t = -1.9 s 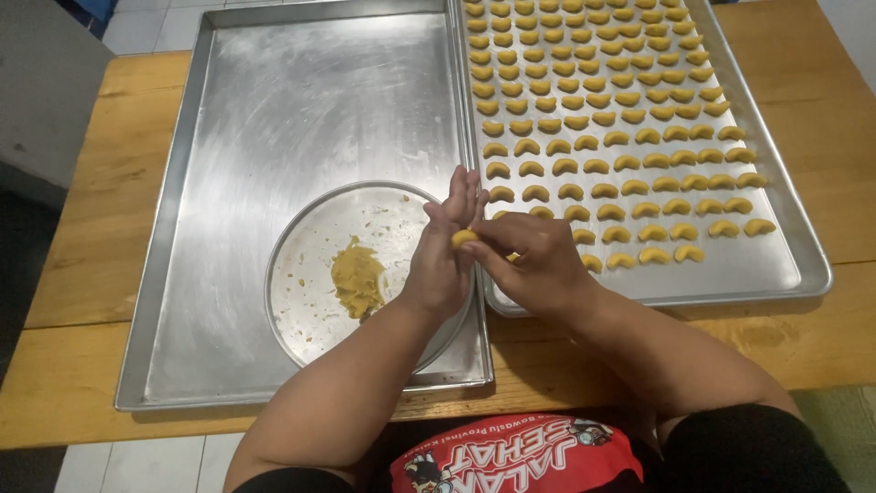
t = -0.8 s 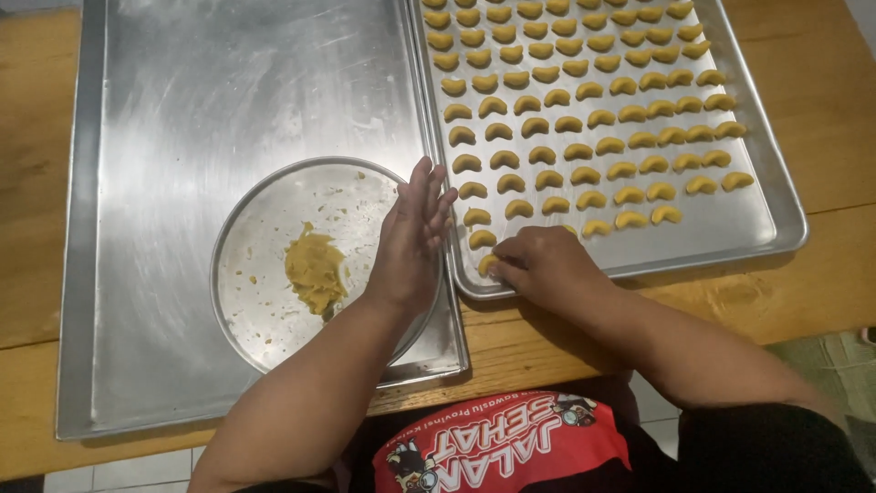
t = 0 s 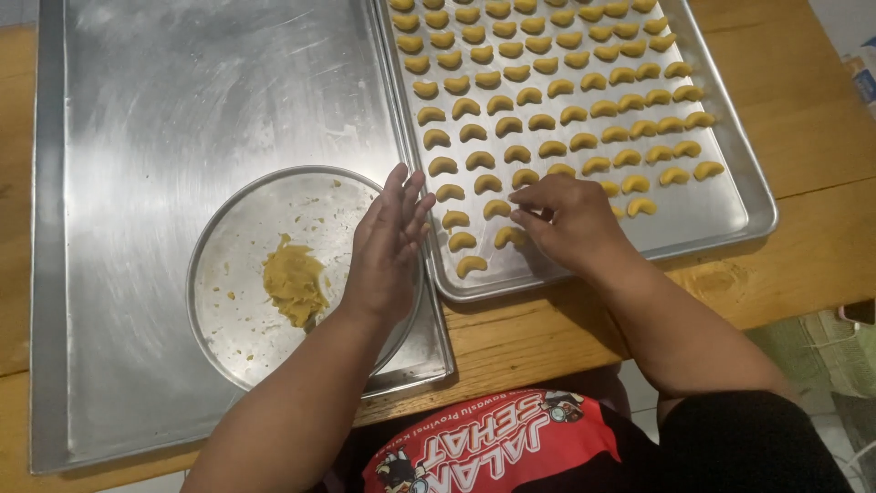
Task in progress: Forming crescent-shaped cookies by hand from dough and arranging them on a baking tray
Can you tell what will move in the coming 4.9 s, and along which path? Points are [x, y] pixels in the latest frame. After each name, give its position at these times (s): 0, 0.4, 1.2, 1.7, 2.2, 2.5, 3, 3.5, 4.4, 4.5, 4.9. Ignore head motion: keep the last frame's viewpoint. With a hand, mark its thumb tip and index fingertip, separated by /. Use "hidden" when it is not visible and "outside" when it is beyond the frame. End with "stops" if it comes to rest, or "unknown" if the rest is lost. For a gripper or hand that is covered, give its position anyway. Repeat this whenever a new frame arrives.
left hand: [387, 193]/[404, 168] [393, 192]/[409, 167] [394, 196]/[415, 169] [246, 186]/[298, 145] [168, 191]/[202, 166] [162, 191]/[200, 165] [173, 189]/[211, 169] [249, 188]/[327, 184] [197, 229]/[285, 208] [211, 223]/[308, 191] [268, 194]/[369, 130]
right hand: [520, 213]/[515, 196] [520, 240]/[513, 215] [508, 233]/[502, 221] [480, 241]/[474, 227] [327, 271]/[279, 255] [319, 266]/[284, 259] [338, 258]/[332, 256] [316, 244]/[311, 247] [292, 398]/[224, 267] [341, 294]/[298, 209] [346, 254]/[352, 161]

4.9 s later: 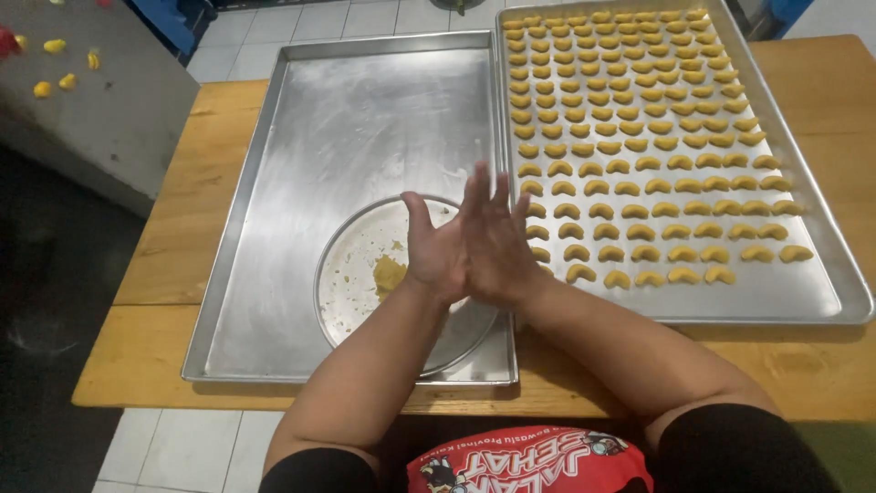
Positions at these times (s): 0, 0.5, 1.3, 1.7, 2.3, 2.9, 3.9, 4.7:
left hand: [398, 201]/[485, 164] [396, 200]/[510, 167] [384, 200]/[492, 162] [419, 341]/[450, 212] [385, 196]/[484, 164] [382, 207]/[484, 162] [400, 211]/[479, 177] [404, 202]/[515, 182]
right hand: [446, 254]/[469, 183] [452, 244]/[500, 155] [419, 338]/[444, 215] [462, 247]/[491, 172] [427, 322]/[456, 206] [435, 290]/[470, 180] [427, 318]/[455, 198] [436, 289]/[474, 177]

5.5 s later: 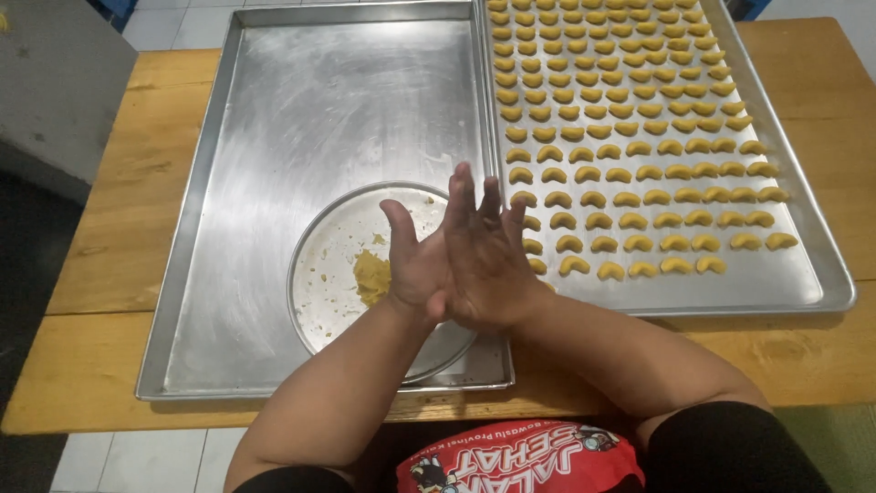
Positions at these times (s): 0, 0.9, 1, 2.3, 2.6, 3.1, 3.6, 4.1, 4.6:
left hand: [377, 217]/[472, 168] [397, 207]/[511, 178] [385, 203]/[504, 172] [388, 230]/[499, 171] [369, 224]/[473, 142] [398, 201]/[508, 178] [377, 195]/[494, 165] [391, 213]/[497, 170] [390, 226]/[476, 178]
right hand: [427, 315]/[455, 186] [420, 319]/[457, 188] [416, 341]/[443, 209] [441, 280]/[482, 154] [424, 315]/[452, 186] [499, 248]/[486, 149] [433, 305]/[455, 183] [440, 233]/[503, 144] [465, 249]/[523, 132]

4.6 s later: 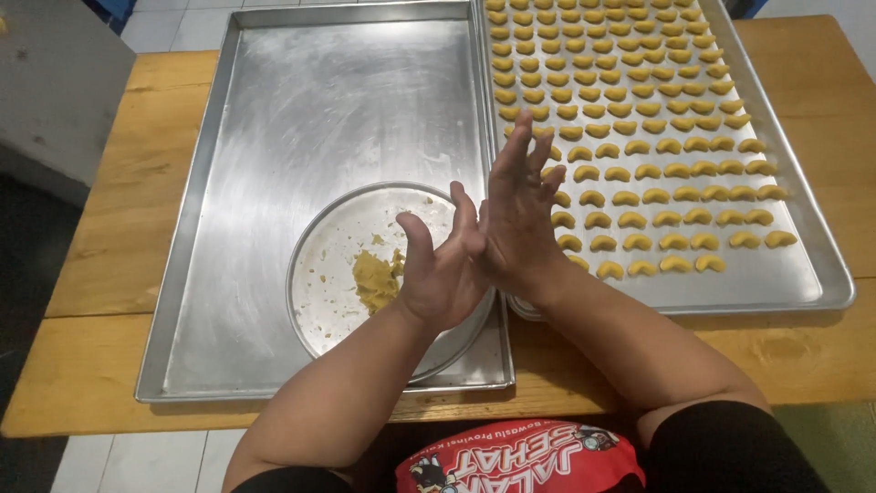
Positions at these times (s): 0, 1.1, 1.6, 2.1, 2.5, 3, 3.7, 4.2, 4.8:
yellow dough piece / crescent cookie: hidden [464, 256] [489, 269] [600, 289] [687, 263] [760, 241] [736, 261] [745, 261] [745, 261]
left hand: [387, 228]/[473, 179] [373, 207]/[486, 177] [405, 223]/[469, 191] [578, 251]/[571, 215] [580, 213]/[572, 194] [665, 242]/[654, 232] [735, 254]/[704, 245] [701, 241]/[674, 235] [620, 220]/[603, 210]
right hand: [463, 250]/[520, 133] [489, 229]/[511, 123] [490, 280]/[487, 260] [583, 296]/[573, 288] [673, 271]/[666, 257] [746, 251]/[752, 236] [728, 272]/[729, 256] [754, 261]/[751, 253] [695, 255]/[686, 240]

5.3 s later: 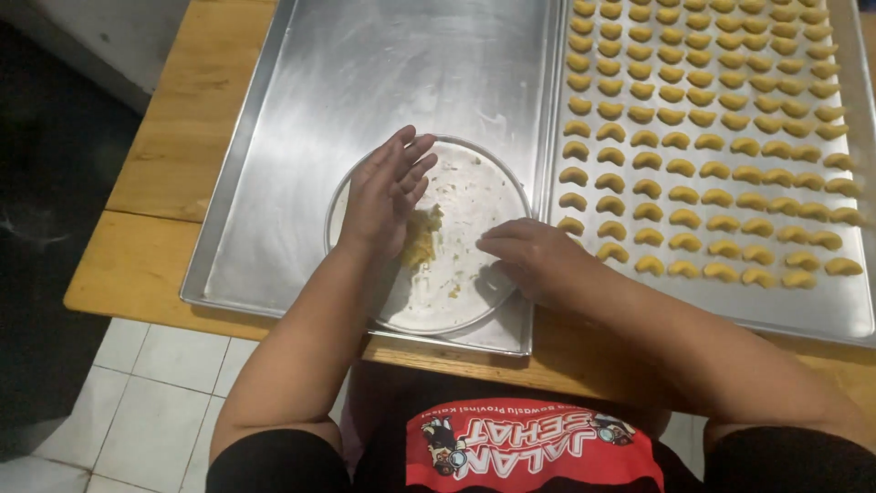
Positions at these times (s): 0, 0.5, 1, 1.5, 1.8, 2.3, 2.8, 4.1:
left hand: [399, 140]/[410, 129] [376, 141]/[390, 134] [394, 147]/[407, 139] [377, 152]/[454, 157] [419, 162]/[456, 159] [370, 140]/[417, 133] [315, 150]/[431, 131] [474, 157]/[560, 161]
right hand: [497, 259]/[478, 244] [428, 228]/[403, 216] [460, 219]/[452, 218] [413, 231]/[397, 196] [410, 251]/[410, 210] [420, 230]/[418, 215] [434, 219]/[431, 219] [469, 306]/[494, 174]

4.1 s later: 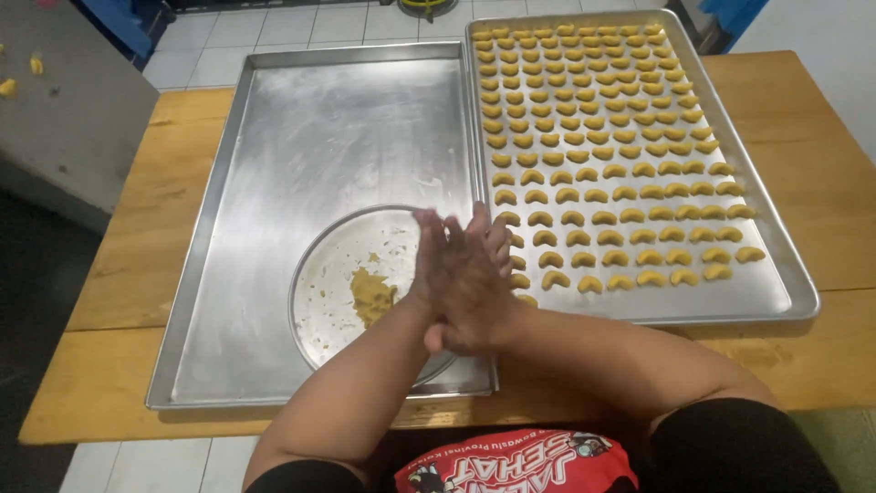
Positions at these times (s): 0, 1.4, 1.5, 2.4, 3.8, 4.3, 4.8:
left hand: [404, 224]/[477, 214] [401, 223]/[511, 218] [425, 223]/[534, 231] [413, 212]/[536, 219] [408, 231]/[521, 221] [413, 228]/[505, 227] [387, 226]/[478, 188]
right hand: [422, 357]/[420, 236] [457, 264]/[478, 196] [474, 262]/[509, 171] [476, 263]/[513, 166] [464, 276]/[505, 174] [506, 253]/[496, 173] [436, 298]/[459, 210]

